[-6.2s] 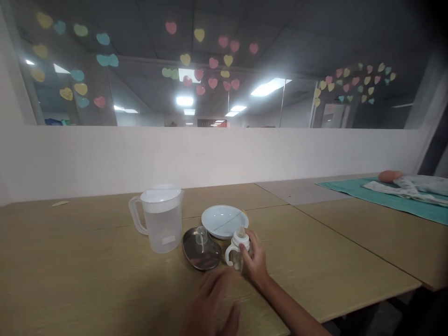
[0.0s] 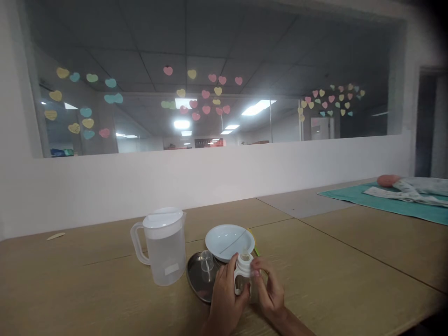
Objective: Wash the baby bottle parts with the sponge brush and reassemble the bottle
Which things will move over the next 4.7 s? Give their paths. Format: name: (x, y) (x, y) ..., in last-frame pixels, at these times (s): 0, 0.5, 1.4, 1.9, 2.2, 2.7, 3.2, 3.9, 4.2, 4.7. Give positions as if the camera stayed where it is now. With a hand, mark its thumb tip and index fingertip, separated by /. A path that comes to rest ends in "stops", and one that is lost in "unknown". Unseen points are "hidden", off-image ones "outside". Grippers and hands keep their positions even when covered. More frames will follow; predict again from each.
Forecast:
white bottle collar with spout and straw: (245, 260) (244, 261) (248, 262) (247, 262) (245, 261) (239, 269) (237, 268) (243, 260) stops
clear dome bottle cap: (206, 261) (206, 261) (206, 261) (210, 260) (209, 266) (236, 255) (236, 262) (243, 255) stops
left hand: (245, 282)/(237, 254) (245, 282)/(237, 255) (245, 279)/(229, 249) (215, 261)/(211, 246) (209, 267)/(207, 254) (232, 269)/(231, 249) (237, 271)/(233, 250) (245, 266)/(242, 244) (245, 266)/(241, 244) (252, 276)/(232, 244)
right hand: (257, 271)/(254, 264) (257, 273)/(254, 264) (242, 261)/(248, 255) (241, 264)/(248, 255) (239, 265)/(247, 254) (233, 279)/(237, 255) (235, 276)/(247, 247) (238, 266)/(245, 245) (238, 267)/(245, 245) (250, 270)/(247, 247)

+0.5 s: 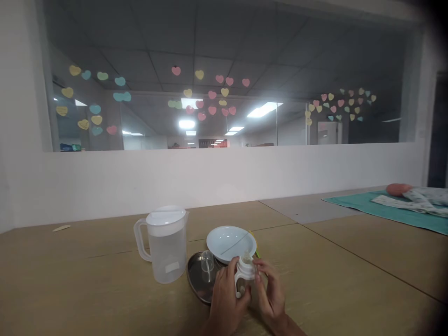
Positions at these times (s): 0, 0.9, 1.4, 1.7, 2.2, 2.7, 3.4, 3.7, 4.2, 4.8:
white bottle collar with spout and straw: (246, 264) (249, 265) (248, 265) (247, 264) (240, 271) (238, 270) (245, 262) (244, 262) (244, 263) (249, 269)
clear dome bottle cap: (207, 261) (207, 261) (211, 261) (210, 267) (238, 257) (238, 264) (245, 257) (244, 256) (244, 255) (253, 257)
left hand: (246, 285)/(238, 258) (246, 282)/(231, 251) (216, 261)/(212, 246) (209, 268)/(208, 255) (233, 271)/(233, 251) (238, 273)/(235, 252) (247, 269)/(244, 246) (246, 269)/(243, 246) (253, 280)/(234, 246) (253, 285)/(242, 252)
right hand: (258, 277)/(256, 267) (244, 263)/(249, 258) (243, 267)/(250, 258) (241, 267)/(248, 257) (234, 281)/(239, 258) (236, 279)/(249, 249) (239, 269)/(247, 248) (239, 269)/(247, 248) (252, 273)/(249, 249) (257, 260)/(253, 248)

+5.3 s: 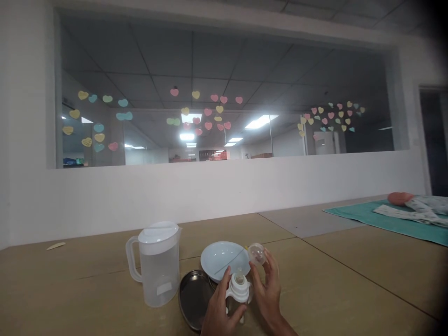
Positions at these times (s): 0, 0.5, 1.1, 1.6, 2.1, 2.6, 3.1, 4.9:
clear baby bottle with white handles: (238, 305) (232, 301) (231, 298) (232, 299) (236, 301) (236, 296) stops
white bottle collar with spout and straw: (239, 285) (231, 280) (231, 278) (232, 277) (234, 277) (236, 248) (243, 243) (241, 261)
clear dome bottle cap: (257, 254) (237, 263) (227, 261) stops
translucent pitcher with white lid: (159, 265) (159, 265) (159, 265) (159, 265) (159, 265) (159, 265) (159, 265) (167, 251)
left hand: (240, 307)/(229, 268) (235, 296)/(222, 265) (234, 296)/(221, 265) (234, 298)/(225, 268) (237, 300)/(228, 269) (239, 301)/(230, 270) (239, 305)/(229, 271) (177, 261)/(147, 256)
right hand: (253, 267)/(261, 252) (243, 266)/(238, 255) (234, 276)/(232, 272) (237, 275)/(233, 263) (244, 271)/(237, 257) (235, 253)/(237, 239) (239, 246)/(242, 237) (243, 265)/(235, 250)

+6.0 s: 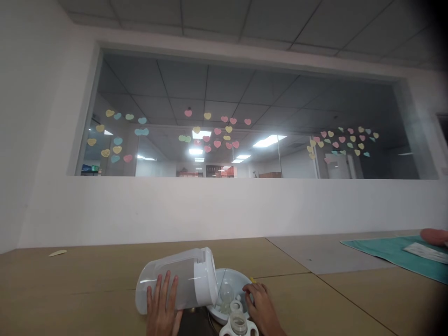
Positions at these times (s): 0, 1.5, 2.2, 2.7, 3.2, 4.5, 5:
translucent pitcher with white lid: (178, 282) (158, 283) (157, 287) stops
yellow sponge brush with green handle: (254, 281) (254, 281) (254, 281) (250, 273) (230, 303) (249, 276) (253, 283)
small clear silicone nipple: (218, 305) (218, 305) (216, 305) (195, 307) (196, 299) (195, 313) (196, 317)
left hand: (176, 297)/(177, 279) (171, 285)/(134, 283) (220, 300)/(216, 304) (207, 302)/(196, 288) (205, 298)/(195, 282) (194, 319)/(196, 305) (196, 317)/(201, 312)
right hand: (249, 292)/(243, 293) (259, 309)/(258, 311) (263, 313)/(260, 312) (261, 280)/(257, 295) (242, 291)/(250, 310) (258, 282)/(258, 281) (265, 276)/(262, 283)

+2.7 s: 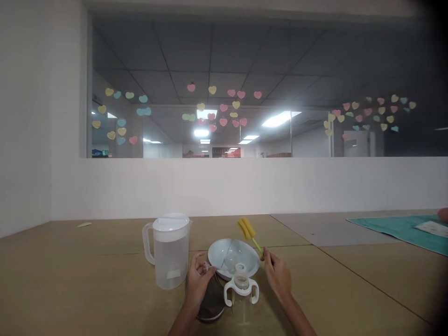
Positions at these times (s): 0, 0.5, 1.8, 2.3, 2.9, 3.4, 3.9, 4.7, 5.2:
yellow sponge brush with green handle: (255, 242) (235, 265) (254, 245) (258, 250) (253, 259) (248, 257) (247, 255) (241, 257) (237, 259)
small clear silicone nipple: (204, 268) (205, 262) (204, 272) (205, 275) hidden hidden hidden hidden (209, 258)
left hand: (215, 265)/(205, 253) (213, 261)/(203, 249) (204, 277)/(206, 267) (206, 275)/(210, 272) (210, 273)/(215, 270) (210, 274)/(216, 272) (210, 274)/(215, 273) (210, 274)/(215, 273) (214, 270)/(209, 250)
right hand: (265, 249)/(261, 261) (247, 257)/(254, 272) (262, 251)/(262, 250) (269, 246)/(266, 252) (269, 247)/(264, 256) (255, 251)/(253, 253) (254, 252)/(253, 252) unknown

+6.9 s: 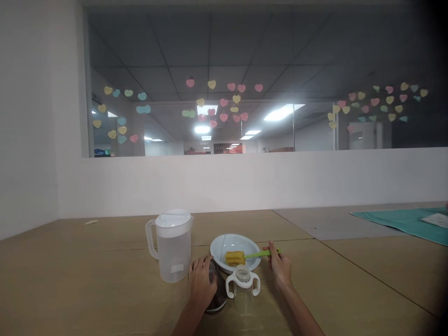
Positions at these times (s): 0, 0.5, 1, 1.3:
left hand: (210, 272)/(214, 258) (215, 268)/(221, 266) stops
right hand: (269, 240)/(262, 249) (268, 241)/(263, 247) (259, 243)/(254, 251) (262, 240)/(255, 249)

